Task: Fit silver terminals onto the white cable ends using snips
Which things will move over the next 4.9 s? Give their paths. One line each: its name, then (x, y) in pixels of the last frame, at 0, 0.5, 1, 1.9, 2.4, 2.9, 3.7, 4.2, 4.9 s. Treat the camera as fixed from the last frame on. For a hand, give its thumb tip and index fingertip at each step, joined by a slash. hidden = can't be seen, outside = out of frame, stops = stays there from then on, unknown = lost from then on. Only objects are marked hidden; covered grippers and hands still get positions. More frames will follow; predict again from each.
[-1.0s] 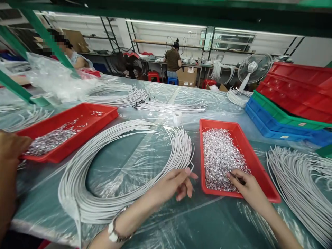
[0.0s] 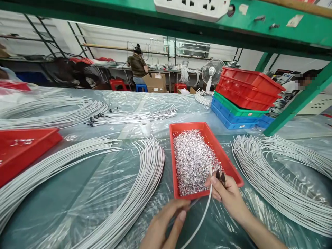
dark metal snips: (221, 178) (205, 207) (208, 201) (205, 196) (202, 197) (202, 197) (201, 198) (200, 201) (202, 187)
white cable: (204, 216) (198, 229) (187, 225) (183, 230) (183, 234) (181, 232) (180, 233) (179, 234) (181, 226)
left hand: (187, 208)/(192, 197) (194, 195)/(202, 201) (180, 188)/(185, 196) (194, 203)/(187, 218) (194, 204)/(186, 217) (191, 203)/(188, 210) (189, 204)/(189, 214) (186, 204)/(189, 213) (190, 201)/(189, 204)
right hand: (210, 177)/(204, 189) (191, 205)/(197, 219) (197, 199)/(195, 198) (193, 202)/(188, 195) (195, 203)/(191, 201) (193, 205)/(193, 205) (192, 207)/(191, 204) (191, 208)/(192, 206) (197, 203)/(193, 192)

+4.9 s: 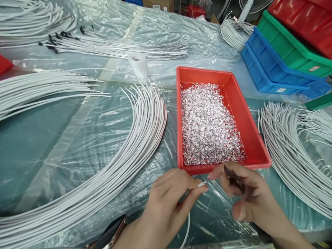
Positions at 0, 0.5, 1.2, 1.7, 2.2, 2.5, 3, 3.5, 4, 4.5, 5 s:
white cable: (189, 221) (189, 228) (187, 229) (187, 229) (188, 229) (188, 229) (186, 231) (185, 232) (187, 230) (190, 229) (193, 225)
left hand: (203, 186)/(201, 191) (202, 191)/(203, 197) (203, 189)/(204, 199) (205, 191)/(204, 198) (204, 191)/(205, 197) (206, 192)/(206, 195) (203, 194)/(204, 201) (205, 195)/(206, 202) (209, 200)/(208, 205) (211, 199)/(211, 212) (212, 191)/(208, 212)
right hand: (227, 208)/(213, 178) (207, 190)/(212, 193) (209, 190)/(215, 196) (210, 189)/(216, 195) (210, 191)/(218, 195) (209, 188)/(216, 193) (210, 194)/(217, 195) (210, 198)/(218, 198) (212, 201)/(220, 198) (214, 204)/(220, 196) (210, 195)/(218, 193)

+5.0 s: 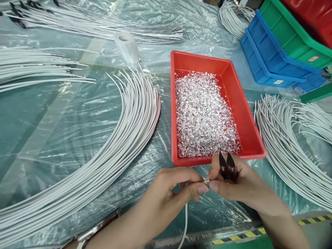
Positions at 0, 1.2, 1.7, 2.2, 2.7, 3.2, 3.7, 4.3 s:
white cable: (186, 217) (195, 216) (193, 216) (194, 213) (194, 211) (191, 213) (195, 213) (196, 209)
left hand: (207, 182)/(203, 203) (204, 182)/(206, 209) (208, 184)/(205, 198) (203, 179)/(204, 193) (203, 178)/(207, 189) (201, 180)/(203, 193) (206, 180)/(209, 195) (202, 179)/(213, 190)
right hand: (205, 186)/(213, 184) (206, 181)/(216, 187) (204, 179)/(213, 184) (203, 179)/(212, 182) (204, 178)/(212, 180) (204, 176)/(207, 178) (203, 176)/(208, 182) (201, 174)/(208, 180)

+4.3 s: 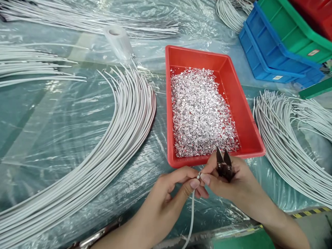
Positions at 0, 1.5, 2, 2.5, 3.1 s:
dark metal snips: (224, 166) hidden hidden hidden (231, 140)
left hand: (199, 180)/(211, 191) (110, 233)/(112, 228) outside outside/(33, 237) outside

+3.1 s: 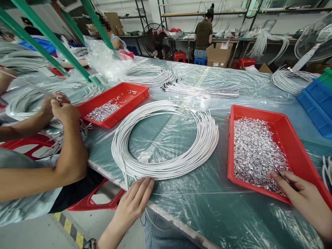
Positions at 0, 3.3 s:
dark metal snips: (287, 181) (277, 205)
white cable: (155, 224) (256, 211)
left hand: (147, 190)/(154, 182) (241, 167)/(243, 164)
right hand: (271, 178)/(270, 178) (259, 191)/(251, 185)

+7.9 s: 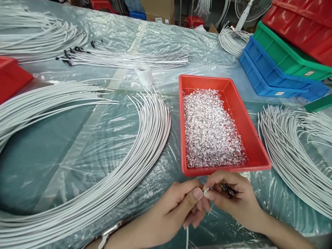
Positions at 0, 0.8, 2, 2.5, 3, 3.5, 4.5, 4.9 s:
dark metal snips: (228, 190) (233, 191) (228, 190) (216, 188) (216, 187) (216, 188) (220, 187) (230, 187)
white cable: (187, 234) (180, 239) (181, 239) (179, 241) (179, 238) (180, 236) (182, 232) (182, 237)
left hand: (203, 189)/(206, 213) (195, 204)/(206, 196) (202, 194)/(207, 207) (200, 194)/(207, 200) (198, 197)/(209, 194) (196, 198)/(211, 191) (195, 197)/(210, 188) (199, 193)/(210, 201)
right hand: (204, 194)/(206, 197) (210, 193)/(208, 192) (208, 190)/(207, 188) (206, 198)/(202, 188) (205, 196)/(202, 187) (204, 197)/(202, 188) (208, 190)/(203, 183) (209, 191)/(208, 187)

